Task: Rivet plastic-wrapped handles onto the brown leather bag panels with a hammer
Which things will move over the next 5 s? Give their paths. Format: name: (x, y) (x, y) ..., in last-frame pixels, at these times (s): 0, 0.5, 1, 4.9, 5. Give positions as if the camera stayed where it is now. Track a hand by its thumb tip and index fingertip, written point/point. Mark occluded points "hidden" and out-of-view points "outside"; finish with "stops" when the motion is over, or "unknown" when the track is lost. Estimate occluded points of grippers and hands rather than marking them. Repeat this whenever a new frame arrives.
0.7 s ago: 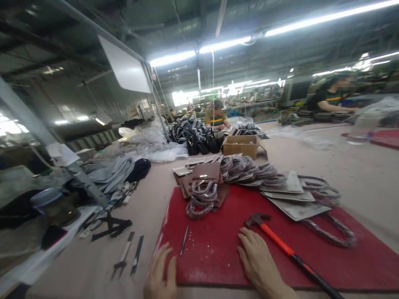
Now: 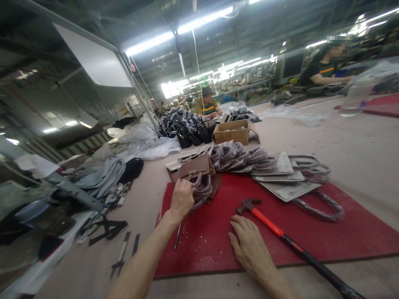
brown leather bag panel with clasp and wrapped handle: (195, 169) (211, 211) (220, 247) hidden (210, 236)
two-pronged metal punch: (121, 256) (121, 256) (121, 256) (180, 242) (181, 242)
left hand: (192, 190)/(194, 192) (224, 269)/(233, 274) outside (191, 245)/(192, 242) (191, 246)/(192, 242)
right hand: (234, 231)/(230, 223) (236, 228)/(233, 221) (254, 276)/(264, 259) unknown

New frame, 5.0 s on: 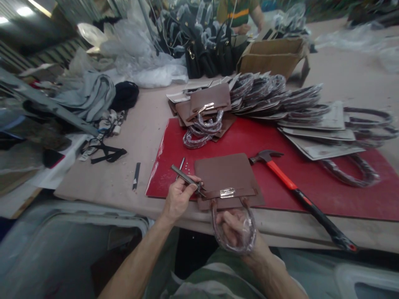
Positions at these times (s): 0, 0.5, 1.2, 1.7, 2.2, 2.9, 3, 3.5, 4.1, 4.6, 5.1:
brown leather bag panel with clasp and wrapped handle: (227, 182) (228, 183) (229, 191) (226, 191) (226, 189) (226, 191) (226, 191) (226, 192) (231, 192) stops
two-pronged metal punch: (187, 179) (184, 178) (181, 191) (177, 199) (177, 197) (181, 199) (181, 198) (184, 189) (177, 198) (176, 199) (176, 202)
left hand: (197, 183)/(197, 180) (196, 183)/(195, 181) (192, 195)/(193, 190) (192, 206)/(193, 199) (193, 203)/(194, 198) (194, 205)/(195, 200) (194, 205)/(196, 200) (196, 194)/(197, 191) (190, 205)/(192, 200) (191, 206)/(192, 201) (192, 211)/(195, 206)
right hand: (223, 212)/(218, 219) (209, 211)/(210, 215) (215, 225)/(213, 208) (212, 225)/(211, 210) (211, 222)/(210, 209) (210, 222)/(212, 231) (210, 223)/(212, 232) (212, 219)/(210, 229) (212, 230)/(209, 239) (217, 234)/(212, 241) (216, 235)/(213, 243)

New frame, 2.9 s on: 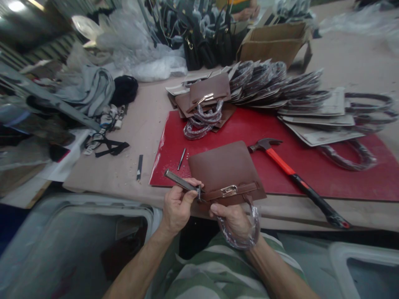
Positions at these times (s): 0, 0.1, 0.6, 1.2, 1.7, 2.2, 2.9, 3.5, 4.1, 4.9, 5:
claw hammer with orange and black handle: (293, 176) (293, 176) (293, 176) (293, 176) (293, 176) (293, 176) (293, 176) (293, 176) (296, 177) (308, 166) (291, 174)
brown leather bag panel with clasp and wrapped handle: (226, 176) (226, 176) (226, 177) (231, 176) (230, 178) (233, 177) (233, 162) stops
two-pronged metal punch: (183, 183) (183, 182) (186, 174) (180, 182) (180, 182) (180, 185) (197, 164) (208, 167) (212, 168) stops
left hand: (196, 189)/(197, 186) (196, 189)/(197, 186) (197, 180)/(199, 177) (192, 189)/(194, 185) (193, 189)/(194, 185) (194, 193)/(196, 189) (204, 171)/(207, 167) (212, 173)/(216, 169) (214, 174)/(218, 171) stops
right hand: (211, 205)/(213, 213) (211, 205)/(213, 215) (213, 201)/(211, 211) (213, 211)/(210, 219) (217, 213)/(213, 220) (217, 214)/(215, 222) (215, 187)/(215, 195) (228, 188)/(225, 186) (293, 175)/(295, 171) (289, 161)/(299, 177) (280, 166)/(289, 182)

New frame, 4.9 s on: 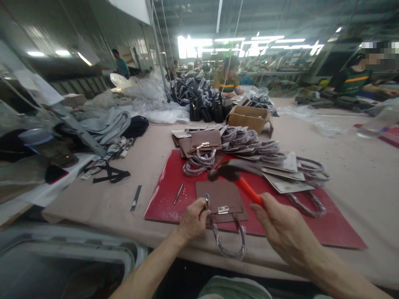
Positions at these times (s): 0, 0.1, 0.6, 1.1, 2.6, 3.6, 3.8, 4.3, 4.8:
claw hammer with orange and black handle: (265, 206) (256, 210) (275, 205) (268, 213) (273, 223) stops
brown leather bag panel with clasp and wrapped handle: (221, 202) (221, 202) (221, 202) (221, 202) (219, 200) (218, 211) (220, 213) (217, 209) (214, 208)
two-pronged metal punch: (207, 202) (207, 204) (208, 203) (208, 204) (127, 184) (207, 202) (210, 202) (215, 197) (212, 198)
left hand: (206, 210)/(210, 209) (207, 210)/(210, 209) (207, 211)/(211, 209) (207, 211)/(210, 209) (134, 190)/(132, 193) (213, 206)/(215, 206) (216, 205)/(217, 206) (223, 203)/(223, 202) (223, 205)/(223, 201)
right hand: (255, 202)/(262, 214) (250, 204)/(256, 216) (257, 205)/(259, 216) (261, 207)/(266, 219) (229, 214)/(232, 199) (239, 234)/(237, 234) (233, 234)/(227, 227) (234, 229)/(224, 226) (233, 227)/(222, 216)

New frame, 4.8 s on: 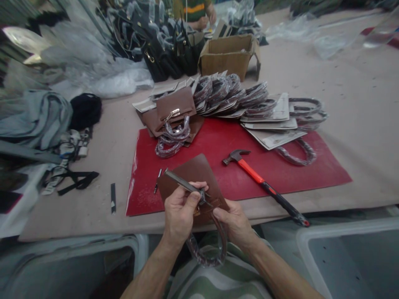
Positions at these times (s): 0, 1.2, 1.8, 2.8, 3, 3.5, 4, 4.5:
claw hammer with orange and black handle: (262, 184) (262, 184) (262, 184) (262, 184) (262, 184) (262, 184) (265, 192) (314, 173)
brown leather bag panel with clasp and wrapped handle: (193, 191) (193, 194) (194, 201) (191, 184) stops
two-pronged metal punch: (186, 185) (188, 190) (184, 189) (198, 170) (201, 171) (206, 178) stops
left hand: (199, 190)/(200, 184) (201, 196)/(202, 189) (197, 195)/(198, 188) (203, 178)/(207, 171) (205, 178)/(208, 173) (209, 183)/(212, 178) (210, 184)/(213, 182) (210, 184)/(214, 182)
right hand: (215, 211)/(204, 198) (213, 211)/(201, 204) (211, 216)/(208, 220) (208, 190)/(210, 195) (210, 195)/(210, 194) (224, 198)/(222, 202) (258, 186)/(258, 185) (283, 174)/(289, 189)

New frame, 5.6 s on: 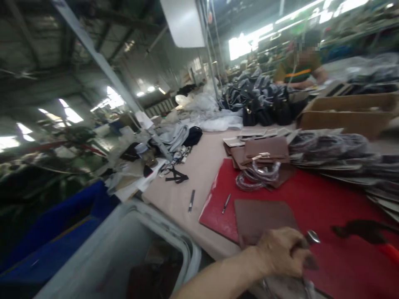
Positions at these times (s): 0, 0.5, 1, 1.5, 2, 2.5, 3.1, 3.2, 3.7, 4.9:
brown leather bag panel with clasp and wrapped handle: (271, 233) (271, 233) (271, 233) (271, 233) (271, 233) (266, 229) (265, 228) (264, 228) (265, 228) (277, 230)
two-pronged metal punch: (311, 239) (296, 234) (202, 186) (195, 190) (203, 193) stops
left hand: (309, 254)/(308, 250) (299, 242)/(303, 243) (205, 192)/(203, 199) (194, 197)/(192, 199) (223, 206)/(224, 204) (256, 245)/(256, 244) (242, 244)/(255, 255) (241, 244)/(254, 256) (245, 247)/(260, 254) (217, 194)/(215, 196)

